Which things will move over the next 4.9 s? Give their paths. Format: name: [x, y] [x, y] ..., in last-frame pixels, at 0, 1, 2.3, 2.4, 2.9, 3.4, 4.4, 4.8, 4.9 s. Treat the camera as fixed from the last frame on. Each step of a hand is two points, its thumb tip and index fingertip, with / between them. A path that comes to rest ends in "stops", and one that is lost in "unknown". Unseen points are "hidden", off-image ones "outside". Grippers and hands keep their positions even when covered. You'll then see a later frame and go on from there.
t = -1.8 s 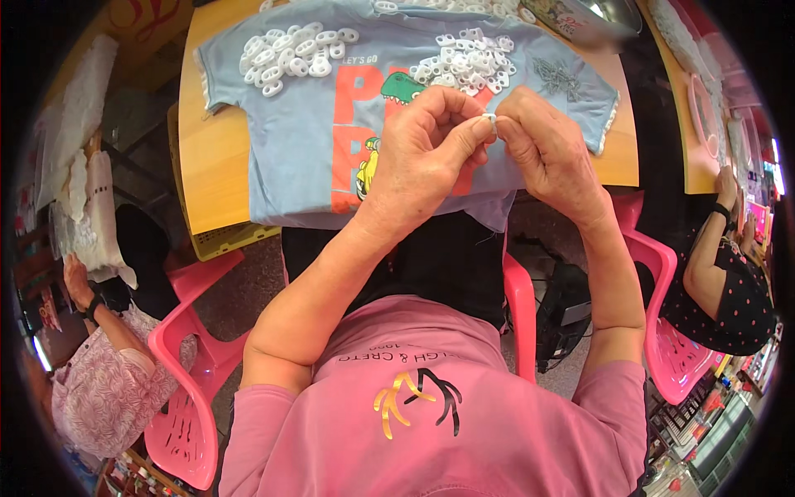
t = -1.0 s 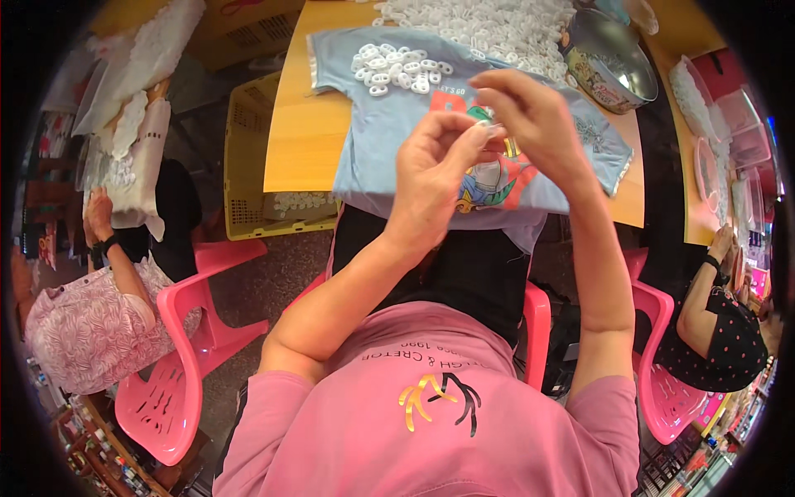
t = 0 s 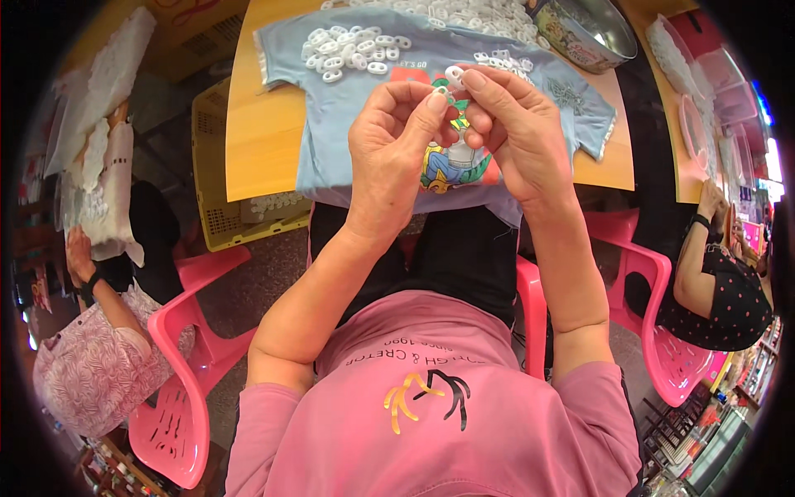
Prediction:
small white plastic insert: [441, 92] [446, 87] [450, 98] [452, 95] [456, 97] [450, 100] [475, 150] [465, 139] [469, 137]
white oval plastic shell: [455, 76] [462, 76] [458, 90] [459, 85] [468, 80] [465, 94] [459, 119] stops
left hand: [439, 96]/[437, 95] [444, 93]/[440, 92] [447, 99]/[448, 104] [450, 100]/[450, 102] [452, 101]/[453, 103] [445, 101]/[444, 103] [472, 154]/[468, 152] [447, 140]/[454, 124] [446, 143]/[459, 122]
right hand: [479, 77]/[459, 70] [477, 84]/[473, 72] [470, 96]/[462, 83] [470, 96]/[465, 82] [482, 91]/[478, 72] [466, 117]/[467, 105] [489, 160]/[494, 152] [480, 140]/[486, 156] [487, 137]/[487, 160]

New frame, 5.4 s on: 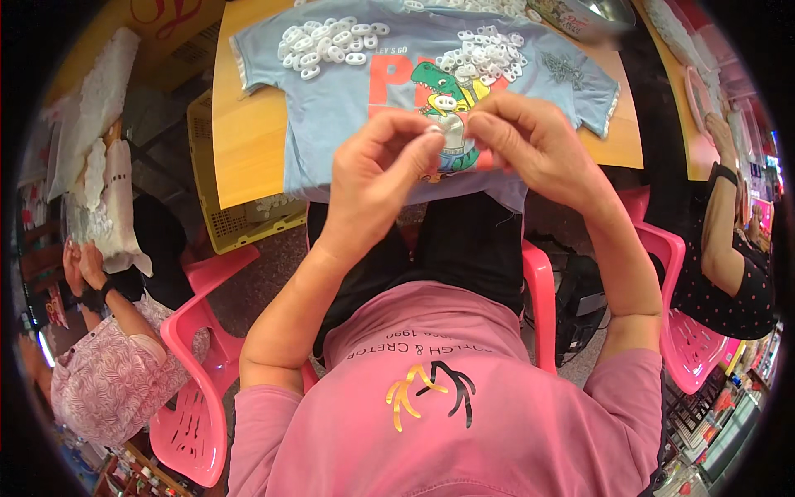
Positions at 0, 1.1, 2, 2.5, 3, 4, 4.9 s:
small white plastic insert: [435, 129] [418, 107] [444, 102] [441, 104] [440, 104] [438, 101] [420, 136]
white oval plastic shell: [445, 102] [458, 88] [464, 84] [458, 88] [453, 90] [443, 95] [416, 131]
left hand: [440, 144]/[435, 133] [414, 110]/[425, 107] [448, 107]/[447, 112] [444, 105]/[446, 112] [444, 106]/[443, 112] [437, 109]/[440, 112] [431, 152]/[455, 125]
right hand: [475, 122]/[477, 133] [472, 89]/[455, 82] [478, 87]/[460, 71] [475, 88]/[456, 77] unknown

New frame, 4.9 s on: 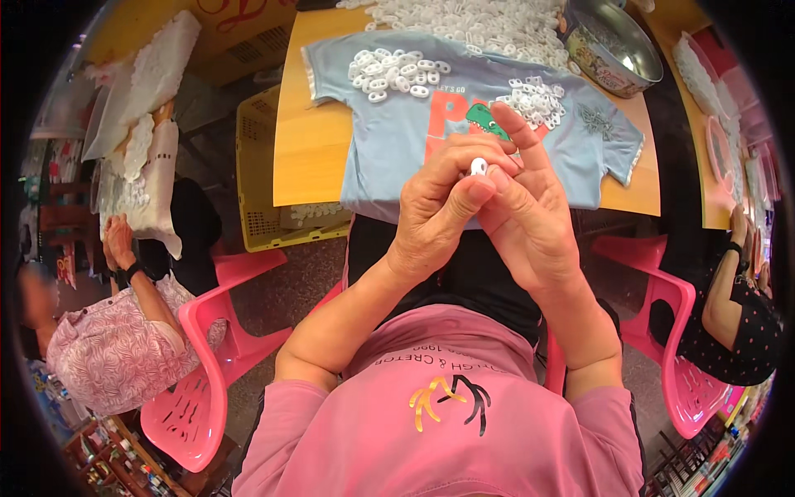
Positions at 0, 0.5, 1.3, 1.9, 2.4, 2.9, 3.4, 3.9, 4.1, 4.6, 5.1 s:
small white plastic insert: [478, 170] [240, 133] hidden hidden hidden hidden hidden hidden hidden hidden hidden
white oval plastic shell: [478, 166] [240, 132] hidden hidden hidden hidden hidden hidden hidden hidden hidden
small white plastic insert: hidden hidden hidden hidden [527, 139] [546, 162] [562, 165] [568, 164] [566, 160] [557, 148] [553, 139]
left hand: [487, 185]/[507, 165] [257, 132]/[251, 117] [363, 155]/[365, 131] [493, 175]/[505, 161] [515, 148]/[521, 137] [543, 165]/[541, 155] [559, 157]/[556, 154] [567, 165]/[566, 160] [564, 162]/[564, 156] [552, 147]/[553, 139] [551, 139]/[549, 133]
right hand: [500, 171]/[496, 109] [524, 117]/[514, 100] [497, 80]/[499, 73] [505, 109]/[503, 93] [530, 149]/[523, 128] [555, 169]/[549, 166] [571, 172]/[568, 165] [576, 168]/[575, 153] [589, 156]/[589, 143] [590, 126]/[592, 122] [599, 118]/[594, 107]

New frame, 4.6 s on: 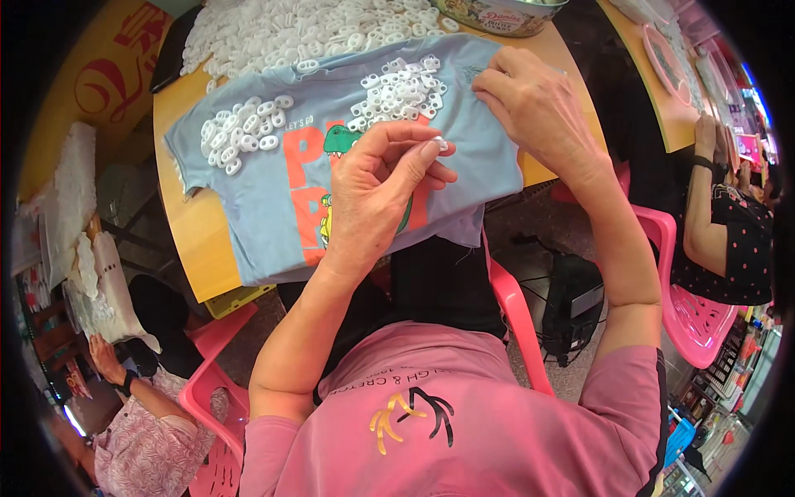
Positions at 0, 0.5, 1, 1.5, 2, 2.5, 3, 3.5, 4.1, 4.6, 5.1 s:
small white plastic insert: [440, 144] [431, 134] [436, 135] [430, 132] [424, 130] [428, 133] [427, 132] [433, 139] [375, 154] [261, 208] [288, 179]
tiny metal spring: hidden hidden [451, 126] [441, 135] [433, 132] [436, 136] [433, 134] [437, 141] hidden hidden hidden
right hand: [487, 90]/[489, 84] [491, 80]/[483, 66] [460, 120]/[452, 119] [447, 129]/[442, 124] [445, 128]/[437, 118] [451, 130]/[455, 120] [443, 134]/[449, 131] [444, 133]/[452, 134] [368, 95]/[362, 90] [274, 137]/[276, 120] [288, 143]/[295, 125]

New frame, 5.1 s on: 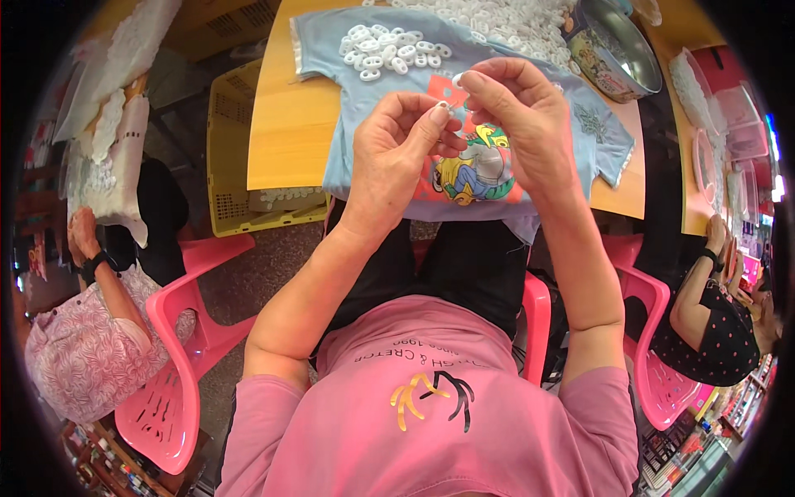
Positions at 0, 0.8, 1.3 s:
small white plastic insert: [443, 107] [491, 109] [497, 107]
white oval plastic shell: [460, 80] [502, 97] [510, 98]
left hand: [442, 107]/[443, 110] [492, 112]/[487, 114] [494, 113]/[490, 115]
right hand: [472, 80]/[472, 71] [520, 101]/[519, 97] [528, 104]/[528, 97]

